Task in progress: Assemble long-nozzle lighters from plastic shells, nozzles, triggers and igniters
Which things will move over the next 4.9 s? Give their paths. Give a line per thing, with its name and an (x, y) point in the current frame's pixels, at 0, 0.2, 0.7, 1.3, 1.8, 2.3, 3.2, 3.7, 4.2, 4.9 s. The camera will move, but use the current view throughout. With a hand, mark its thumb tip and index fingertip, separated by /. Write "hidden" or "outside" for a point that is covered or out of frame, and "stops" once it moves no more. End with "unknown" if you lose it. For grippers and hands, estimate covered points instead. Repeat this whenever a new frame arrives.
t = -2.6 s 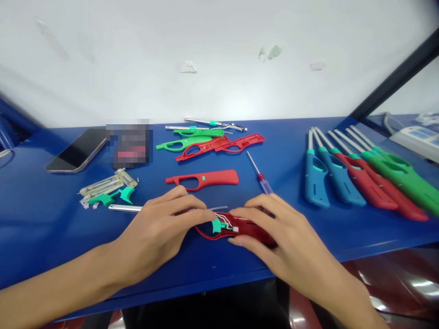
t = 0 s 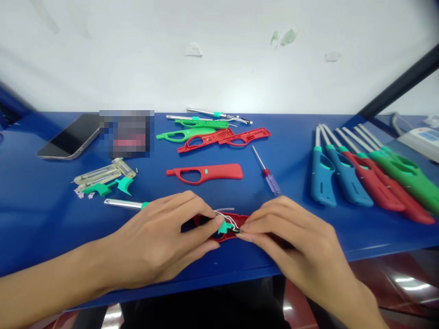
open red lighter shell half: (235, 228) (234, 227) (239, 223) (243, 221) stops
metal nozzle with green collar and white wires: (141, 206) (144, 203) (171, 204) (182, 205) (180, 202) (179, 204) (174, 205) (172, 206) (175, 203) (205, 207)
green trigger with igniter: (224, 228) (224, 227) (229, 220) (234, 217) (236, 216) (236, 216) (236, 217) (236, 217) (235, 217) (231, 219)
left hand: (212, 239)/(224, 225) (210, 236)/(224, 225) (189, 203)/(202, 200) (190, 202)/(199, 204) (195, 203)/(202, 205) (195, 204)/(203, 206) (197, 206)/(205, 211) (198, 204)/(201, 214) (192, 204)/(199, 214) (190, 205)/(203, 215)
right hand: (247, 231)/(244, 236) (244, 240)/(243, 240) (244, 237)/(249, 234) (228, 233)/(230, 201) (231, 231)/(229, 204) (232, 232)/(228, 204) (231, 231)/(226, 206) stops

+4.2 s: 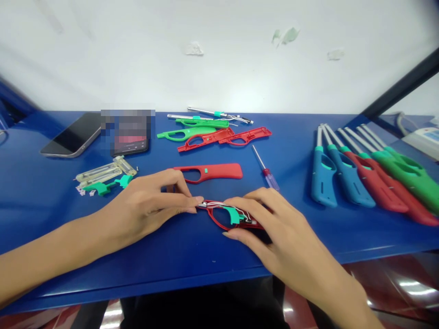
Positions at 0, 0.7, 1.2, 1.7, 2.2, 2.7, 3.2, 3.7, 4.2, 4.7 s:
open red lighter shell half: (243, 218) (242, 218) (242, 218) (242, 217) (246, 219) (248, 220) (250, 220) stops
metal nozzle with green collar and white wires: (174, 201) (204, 206) (205, 205) (181, 202) (177, 198) (154, 194) (155, 195) (159, 196) (158, 198) (160, 206)
left hand: (191, 202)/(199, 212) (190, 204)/(202, 214) (189, 203)/(204, 211) (197, 204)/(206, 200) (208, 213)/(219, 209) (219, 210)/(224, 214) (223, 207)/(224, 210) (222, 200)/(226, 211) (219, 204)/(225, 210) (224, 202)/(228, 212)
right hand: (230, 231)/(225, 207) (229, 231)/(224, 205) (229, 230)/(224, 206) (230, 231)/(227, 204) (259, 216)/(256, 212) (253, 225)/(252, 222) (252, 226)/(254, 231) (253, 228)/(249, 228) (253, 229)/(250, 230) (257, 225)/(254, 231)

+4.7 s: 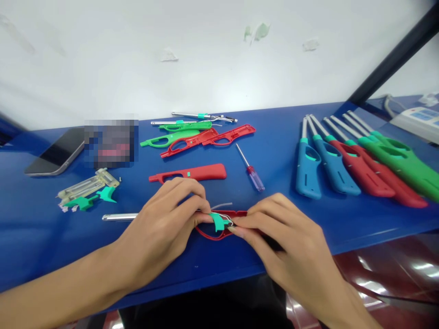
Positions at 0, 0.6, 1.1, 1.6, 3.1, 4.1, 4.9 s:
open red lighter shell half: (232, 223) (233, 226) (234, 226) (237, 228) (236, 227) (242, 226) (242, 225)
metal nozzle with green collar and white wires: (134, 217) (133, 221) (134, 221) (140, 220) stops
green trigger with igniter: (219, 222) (221, 225) (221, 224) (225, 226) (227, 224) stops
left hand: (203, 205)/(207, 215) (204, 212)/(209, 219) (206, 213)/(209, 217) (205, 215)/(214, 218) (210, 214)/(214, 217) (216, 208)/(215, 214) (212, 209)/(214, 214)
right hand: (237, 226)/(235, 233) (240, 233)/(240, 232) (239, 235)/(240, 235) (241, 234)/(242, 238) (241, 232)/(241, 233) (243, 233)/(241, 229) (244, 224)/(241, 226)

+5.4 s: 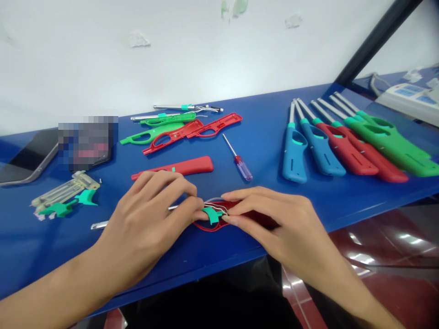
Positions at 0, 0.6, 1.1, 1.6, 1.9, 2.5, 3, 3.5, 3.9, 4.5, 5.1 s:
metal nozzle with green collar and white wires: (106, 224) (124, 216) (124, 215) (123, 214) (122, 213) (122, 215) (124, 214) (123, 216) (125, 215) (123, 216) (122, 220)
left hand: (202, 212)/(200, 209) (201, 203)/(204, 206) (203, 205)/(204, 207) (201, 205)/(204, 207) (203, 209)/(203, 211) (203, 212)/(203, 213) (203, 211)/(203, 214) (204, 211)/(202, 213) (201, 209)/(201, 213) (196, 209)/(200, 214) (196, 210)/(204, 213)
right hand: (231, 216)/(228, 219) (231, 216)/(232, 222) (230, 214)/(231, 206) (229, 214)/(233, 211) (228, 216)/(231, 214) (229, 215)/(231, 213) (238, 200)/(233, 213) (245, 212)/(243, 224) (255, 221)/(250, 228) (239, 206)/(227, 211) (247, 211)/(227, 202)

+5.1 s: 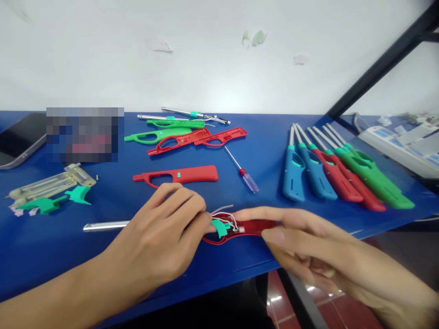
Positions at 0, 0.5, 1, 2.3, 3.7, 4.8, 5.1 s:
metal nozzle with green collar and white wires: (126, 225) (126, 224) (128, 224) (140, 221) (160, 218) (153, 221) (152, 221)
green trigger with igniter: (221, 228) (223, 228) (226, 228) (229, 232) (226, 229) stops
left hand: (205, 220)/(209, 223) (208, 223)/(209, 224) (217, 221)/(213, 220) (215, 223)/(219, 228) (175, 211)/(198, 198) (174, 224)/(190, 223) (163, 222)/(188, 227)
right hand: (259, 227)/(232, 214) (250, 242)/(229, 222) (248, 232)/(229, 222) (248, 232)/(232, 222) (249, 234)/(239, 228) (249, 233)/(239, 231) (250, 233)/(238, 228)

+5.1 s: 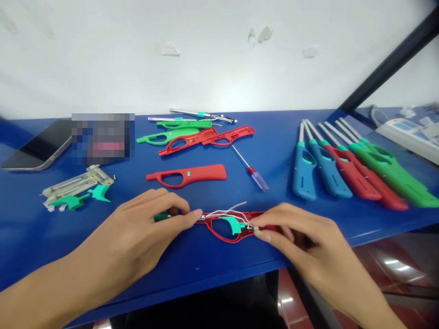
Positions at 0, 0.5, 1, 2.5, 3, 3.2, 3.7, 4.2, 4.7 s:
open red lighter shell half: (244, 226) (243, 225) (243, 224) (245, 229) (243, 228) (237, 224) (225, 220) (225, 222) (226, 223)
metal nozzle with green collar and white wires: (166, 217) (168, 218) (167, 216) (165, 214) (164, 213) (159, 208) (174, 214) (103, 222) (106, 225)
green trigger with igniter: (235, 225) (235, 225) (235, 224) (232, 227) (231, 226) (225, 222) (214, 219) (216, 218) (215, 222)
left hand: (176, 218)/(199, 223) (173, 224)/(200, 219) (181, 219)/(206, 223) (169, 221)/(204, 217) (169, 218)/(203, 216) (167, 210)/(193, 214) (164, 214)/(188, 212) (200, 219)/(209, 210) (197, 218)/(208, 213)

